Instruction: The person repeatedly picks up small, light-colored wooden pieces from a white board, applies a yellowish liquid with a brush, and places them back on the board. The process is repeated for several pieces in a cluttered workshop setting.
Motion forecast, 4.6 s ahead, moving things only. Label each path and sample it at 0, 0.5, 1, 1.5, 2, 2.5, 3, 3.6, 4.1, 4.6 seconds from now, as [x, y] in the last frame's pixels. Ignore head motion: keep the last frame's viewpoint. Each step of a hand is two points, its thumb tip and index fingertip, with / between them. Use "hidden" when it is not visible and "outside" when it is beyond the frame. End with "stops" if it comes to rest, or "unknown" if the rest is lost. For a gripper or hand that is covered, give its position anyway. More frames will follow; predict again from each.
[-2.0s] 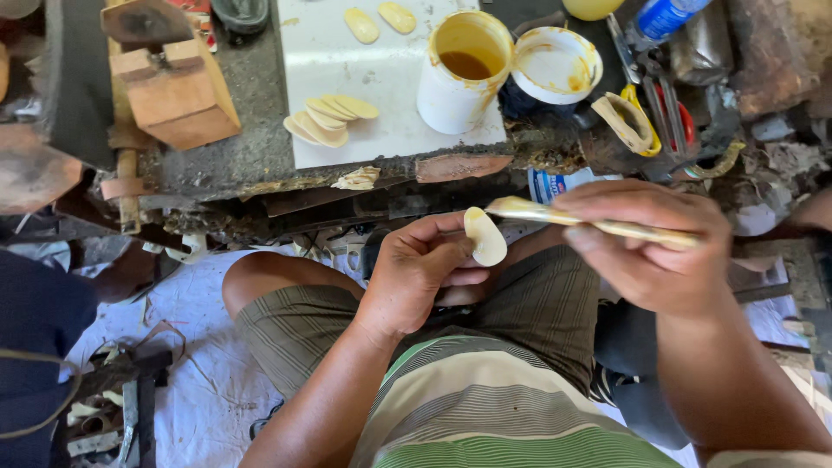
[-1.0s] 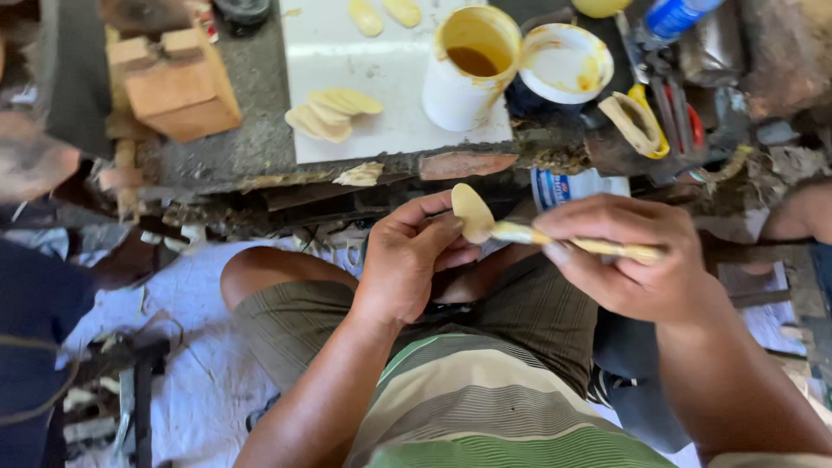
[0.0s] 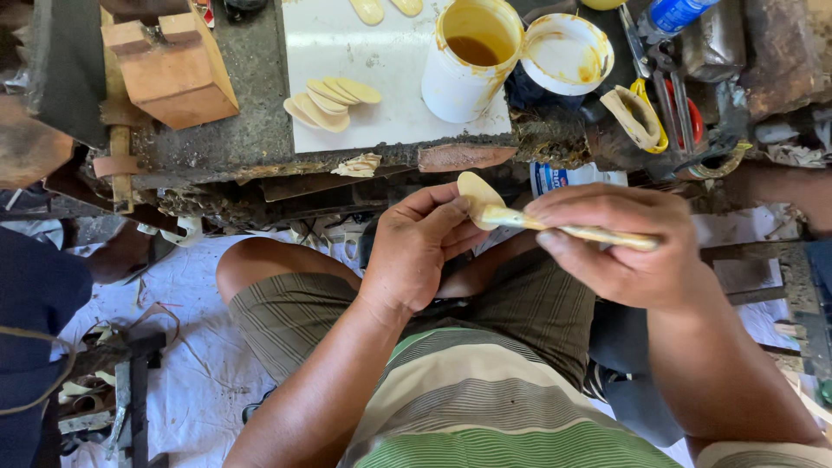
wooden-handled glue brush: [567, 229] [605, 222] [577, 199] [585, 223] [611, 264] [609, 263] [607, 262] [611, 246] [506, 4] [552, 47]
small pale oval piece: [480, 200] [464, 194] [473, 208] [345, 13] [329, 0] [321, 0] stops
small pale oval piece: [360, 91] [360, 91] [360, 91] [360, 91] [360, 91] [360, 91] [360, 91] [360, 91] [399, 198] [431, 170]
left hand: [465, 204]/[472, 189] [451, 197]/[454, 184] [455, 204]/[464, 189] [337, 28]/[342, 19] [311, 16]/outside outside outside [376, 31]/[378, 23] [379, 182]/[384, 172] [409, 163]/[419, 161]
right hand: [545, 238]/[546, 222] [568, 229]/[569, 210] [557, 211]/[558, 189] [575, 232]/[567, 215] [610, 259]/[596, 255] [606, 260]/[595, 252] [606, 259]/[597, 251] [607, 249]/[601, 234] [497, 23]/[489, 13] [552, 34]/[553, 29]

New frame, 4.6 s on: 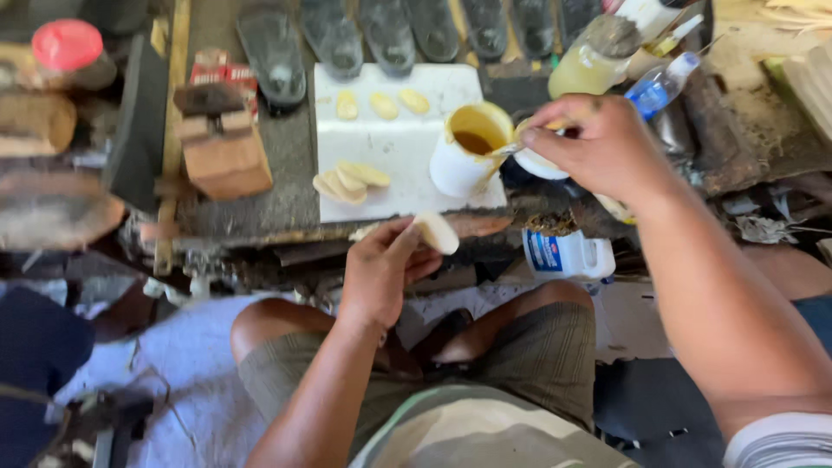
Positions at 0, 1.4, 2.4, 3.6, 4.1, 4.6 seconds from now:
wooden-handled glue brush: [533, 138] [553, 251] [541, 252] [564, 279] [566, 270] [540, 280]
small pale oval piece: [437, 233] [465, 245] [458, 232] [460, 255] [471, 252] [472, 247]
left hand: [417, 227]/[425, 226] [442, 241]/[446, 241] [450, 253]/[449, 232] [460, 278]/[458, 243] [472, 277]/[469, 244] [475, 274]/[473, 240]
right hand: [532, 129]/[532, 125] [532, 270]/[531, 252] [524, 258]/[526, 241] [544, 282]/[541, 267] [541, 282]/[540, 262] [518, 285]/[516, 269]

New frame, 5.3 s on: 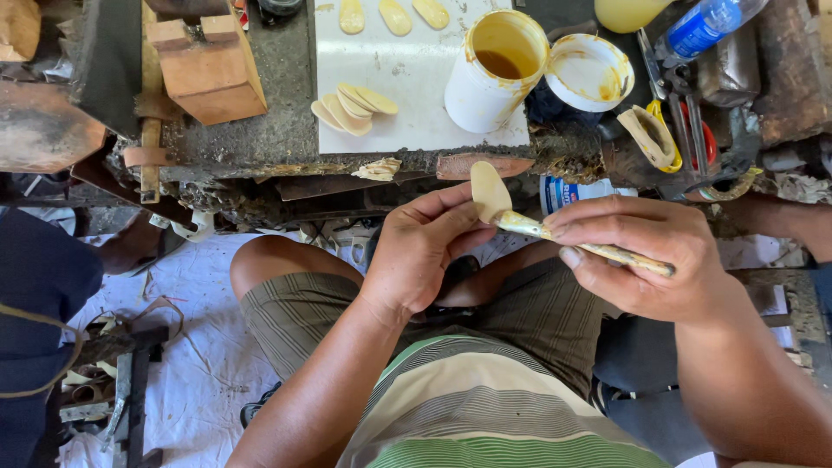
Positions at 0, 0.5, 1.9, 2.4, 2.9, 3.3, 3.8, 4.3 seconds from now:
wooden-handled glue brush: [585, 243] [611, 240] [610, 264] [606, 263] [610, 261] [645, 124] [551, 42] [597, 20]
small pale oval piece: [490, 192] [482, 192] [318, 34] stops
small pale oval piece: [378, 100] [378, 100] [378, 100] [378, 100] [378, 100] [434, 86] [452, 181] [427, 201]
left hand: [474, 207]/[483, 188] [466, 205]/[473, 188] [290, 41]/[305, 45] [341, 34]/[335, 28] [399, 65]/[394, 60] [419, 80]/[424, 76] [436, 174]/[441, 162] [409, 198]/[408, 201]
right hand: [565, 252]/[558, 238] [584, 248]/[584, 234] [603, 269]/[601, 253] [600, 267]/[600, 251] [601, 265]/[597, 249] [624, 124]/[641, 113] [533, 45]/[544, 27] [572, 22]/[588, 18]

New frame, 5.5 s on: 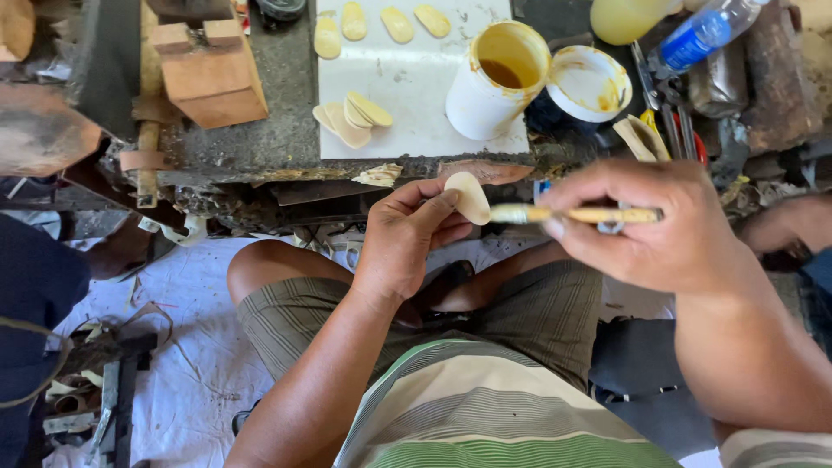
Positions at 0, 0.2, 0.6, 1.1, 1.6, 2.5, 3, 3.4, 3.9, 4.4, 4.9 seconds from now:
wooden-handled glue brush: [575, 214] [551, 226] [567, 216] [567, 210] [580, 226] [598, 240] [563, 243] [554, 258] [601, 250] [585, 232] [616, 246]
small pale oval piece: [468, 198] [471, 195] [466, 191] [475, 194] [488, 216] [477, 210] [484, 203] [487, 199] [478, 203] [496, 224] [428, 110]
left hand: [451, 196]/[455, 188] [452, 190]/[459, 189] [446, 188]/[453, 182] [439, 195]/[451, 193] [468, 223]/[480, 196] [460, 216]/[466, 194] [470, 208]/[475, 186] [470, 207]/[474, 187] [462, 208]/[463, 189] [481, 222]/[492, 205] [420, 115]/[423, 99]
right hand: [540, 228]/[540, 211] [533, 226]/[536, 214] [537, 228]/[540, 209] [548, 215]/[555, 196] [562, 237]/[568, 217] [564, 252]/[570, 234] [549, 260]/[555, 245] [539, 265]/[544, 253] [567, 257]/[574, 242] [563, 238]/[568, 223] [599, 255]/[602, 239]

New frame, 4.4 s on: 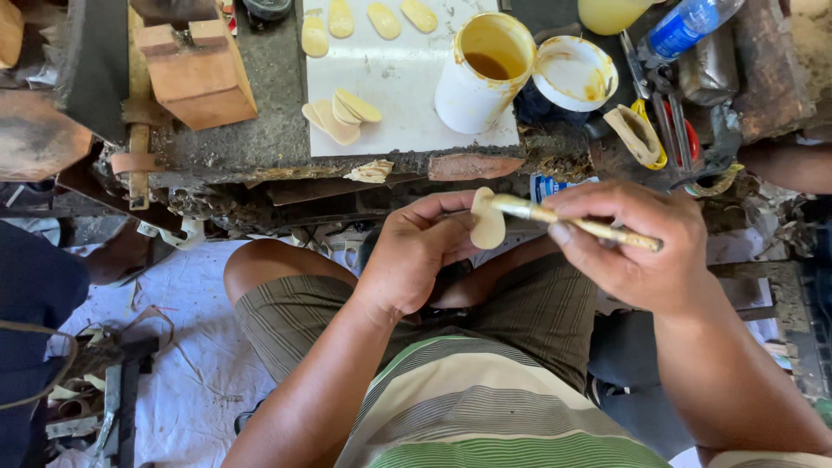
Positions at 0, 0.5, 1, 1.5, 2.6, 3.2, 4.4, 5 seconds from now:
wooden-handled glue brush: [572, 222] [606, 237] [622, 267] [616, 265] [629, 91] [577, 168] [598, 72] [533, 9]
small pale oval piece: [486, 218] [416, 106] [421, 52] stops
small pale oval piece: [359, 105] [359, 105] [359, 105] [359, 105] hidden hidden [406, 203] [378, 233]
left hand: [471, 217]/[482, 200] [407, 112]/[410, 96] [394, 53]/[408, 54] [383, 25]/[378, 42] [377, 124]/[377, 104] [386, 106]/[393, 97] [399, 212]/[404, 201] [371, 238]/[375, 220]
right hand: [550, 230]/[555, 214] [589, 246]/[591, 231] [618, 267]/[615, 258] [617, 268]/[613, 257] [614, 98]/[634, 78] [564, 182]/[575, 160] [586, 85]/[594, 64] [514, 32]/[514, 20]

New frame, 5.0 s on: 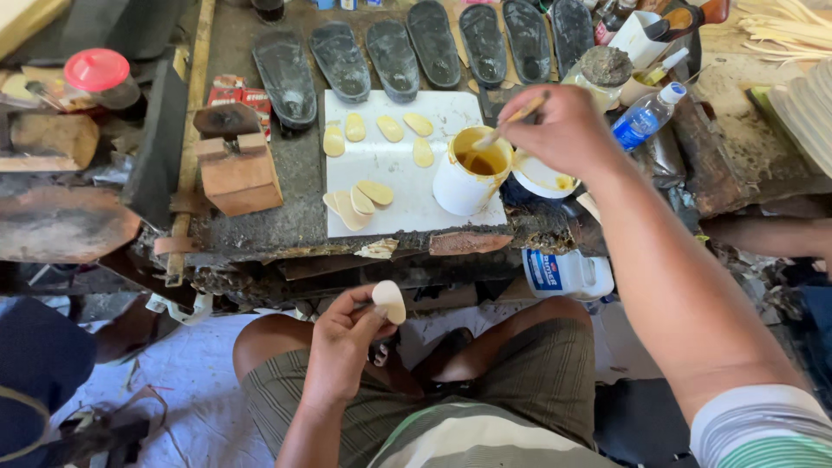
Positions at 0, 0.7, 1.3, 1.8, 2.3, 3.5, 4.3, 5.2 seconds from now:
wooden-handled glue brush: [512, 121] [511, 240] [525, 285] [524, 277] [547, 278] [569, 290] [555, 299] [553, 288]
small pale oval piece: [389, 302] [454, 273] [450, 270] [459, 271] [455, 268] [481, 288] [478, 270] [476, 267]
left hand: [383, 306]/[386, 289] [447, 276]/[451, 259] [445, 275]/[447, 257] [442, 264]/[454, 261] [434, 265]/[442, 262] [464, 293]/[474, 273] [470, 274]/[473, 258] [466, 269]/[470, 255]
right hand: [498, 137]/[497, 128] [506, 250]/[502, 234] [515, 292]/[507, 282] [512, 285]/[508, 269] [530, 295]/[526, 277] [559, 300]/[562, 290] [550, 307]/[551, 296] [550, 298]/[550, 289]

